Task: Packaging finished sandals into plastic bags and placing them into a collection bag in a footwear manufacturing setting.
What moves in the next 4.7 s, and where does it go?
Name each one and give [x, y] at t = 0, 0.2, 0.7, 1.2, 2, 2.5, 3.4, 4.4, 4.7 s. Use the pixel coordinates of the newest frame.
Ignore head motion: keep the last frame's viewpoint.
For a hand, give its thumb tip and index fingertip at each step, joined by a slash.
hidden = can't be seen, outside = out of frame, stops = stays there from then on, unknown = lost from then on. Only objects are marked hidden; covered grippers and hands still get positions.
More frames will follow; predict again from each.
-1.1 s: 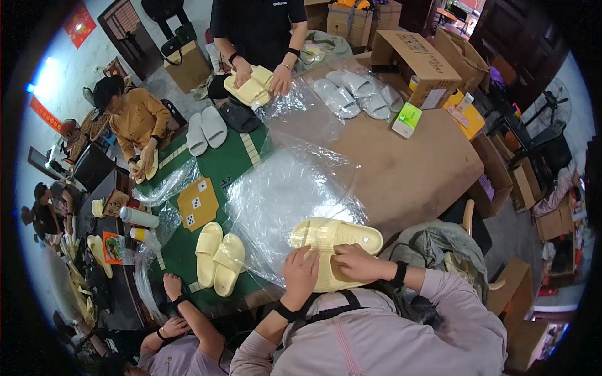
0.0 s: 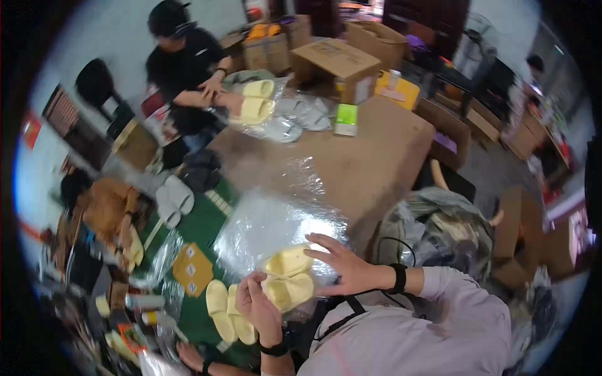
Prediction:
pair of yellow sandals in a clear plastic bag: [287, 277] [303, 257] [490, 212] [428, 233] [423, 232] stops
stack of clear plastic bags: [275, 235] [275, 235] [275, 235] [275, 235] [283, 243] [278, 246] [282, 250] [292, 254] [287, 253]
left hand: [253, 281]/[258, 278] [350, 317]/[353, 314] [405, 257]/[396, 231] [393, 253]/[389, 249] [290, 227]/[277, 231] [277, 261]/[277, 260] [252, 276]/[228, 277] [244, 287]/[247, 283] [247, 280]/[251, 277]
right hand: [321, 286]/[306, 250] [322, 277]/[320, 241] [503, 240]/[504, 234] [444, 226]/[445, 217] [442, 253]/[448, 227] [364, 291]/[356, 285] [349, 272]/[347, 260] [310, 323]/[303, 316] [324, 278]/[319, 272]

